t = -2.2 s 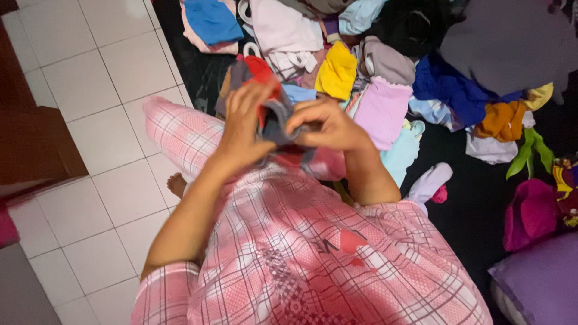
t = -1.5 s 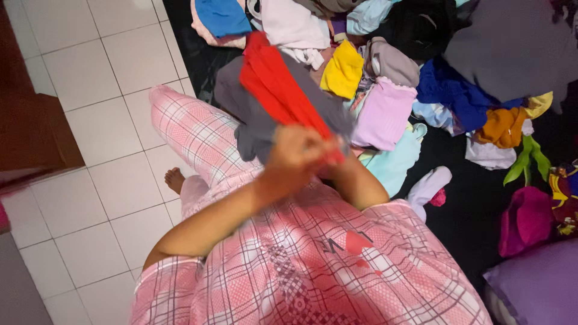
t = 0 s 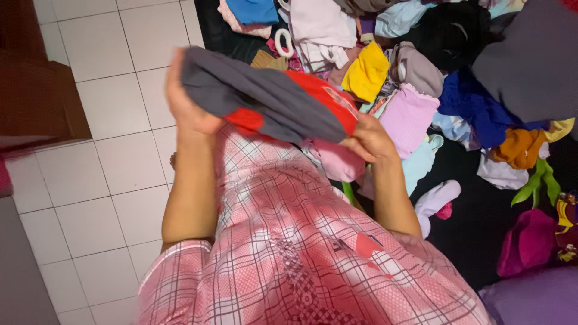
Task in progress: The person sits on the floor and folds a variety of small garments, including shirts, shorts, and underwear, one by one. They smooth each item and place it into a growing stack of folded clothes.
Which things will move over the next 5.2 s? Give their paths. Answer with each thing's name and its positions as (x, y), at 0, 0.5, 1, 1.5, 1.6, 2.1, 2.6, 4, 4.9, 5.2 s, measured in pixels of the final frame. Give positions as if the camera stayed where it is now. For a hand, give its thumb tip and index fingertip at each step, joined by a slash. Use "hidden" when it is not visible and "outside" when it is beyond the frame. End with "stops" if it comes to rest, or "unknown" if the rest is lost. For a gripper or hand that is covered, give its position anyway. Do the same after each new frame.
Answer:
gray and red shorts: (269, 97) (293, 105) (295, 114) (288, 110) (287, 99) (336, 70) (386, 46) (266, 108) (286, 114) (294, 110)
left hand: (181, 51)/(209, 52) (319, 128)/(303, 125) (329, 161)/(312, 158) (243, 62)/(252, 69) (197, 55)/(215, 55) (340, 111)/(335, 71) (294, 34)/(281, 18) (226, 122)/(232, 94) (226, 108)/(232, 101) (240, 101)/(242, 91)
right hand: (350, 121)/(341, 108) (308, 108)/(303, 106) (280, 97)/(275, 90) (323, 113)/(319, 102) (380, 107)/(384, 103) (364, 99)/(367, 77) (456, 75)/(454, 59) (280, 128)/(284, 112) (373, 128)/(378, 98) (378, 97)/(389, 86)

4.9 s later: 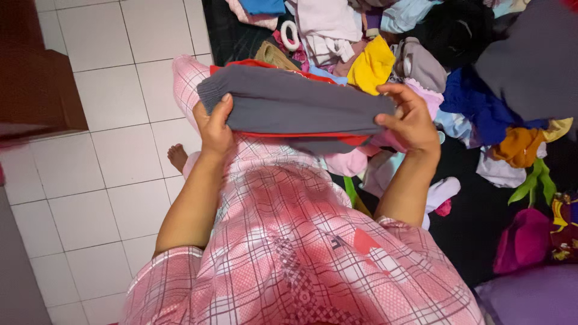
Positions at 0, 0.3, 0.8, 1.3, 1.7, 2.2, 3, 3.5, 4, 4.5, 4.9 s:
gray and red shorts: (289, 107) (297, 103) (281, 90) (283, 96) (284, 98) (297, 103) (331, 69) (399, 80) (364, 119) (389, 31) (282, 143)
left hand: (227, 98)/(234, 91) (242, 91)/(245, 81) (290, 106)/(286, 92) (291, 110)/(292, 103) (275, 101)/(281, 92) (224, 95)/(239, 86) (300, 84)/(281, 65) (302, 63)/(278, 34) (251, 86)/(260, 48) (316, 90)/(318, 56) (241, 163)/(262, 155)
right hand: (376, 124)/(382, 94) (383, 92)/(395, 81) (298, 121)/(307, 114) (310, 115)/(312, 98) (313, 113)/(325, 84) (428, 87)/(449, 72) (404, 65)/(368, 44) (498, 89)/(512, 71) (497, 127)/(488, 118) (403, 90)/(406, 39) (340, 192)/(326, 202)

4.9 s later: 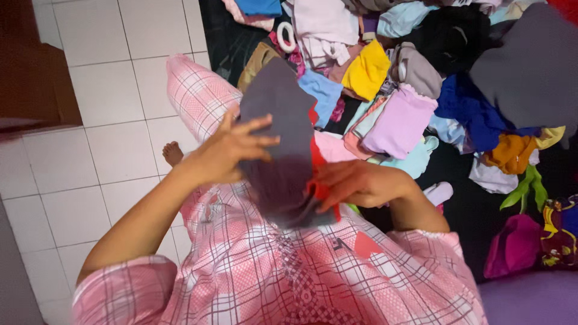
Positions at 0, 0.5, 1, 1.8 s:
gray and red shorts: (284, 149) (290, 116) (300, 110) (470, 245)
left hand: (244, 167)/(264, 160) (261, 117)/(257, 114) (272, 87)/(271, 80) (284, 92)/(278, 65)
right hand: (339, 198)/(325, 206) (312, 117)/(322, 88) (316, 120)/(316, 112) (439, 262)/(444, 246)

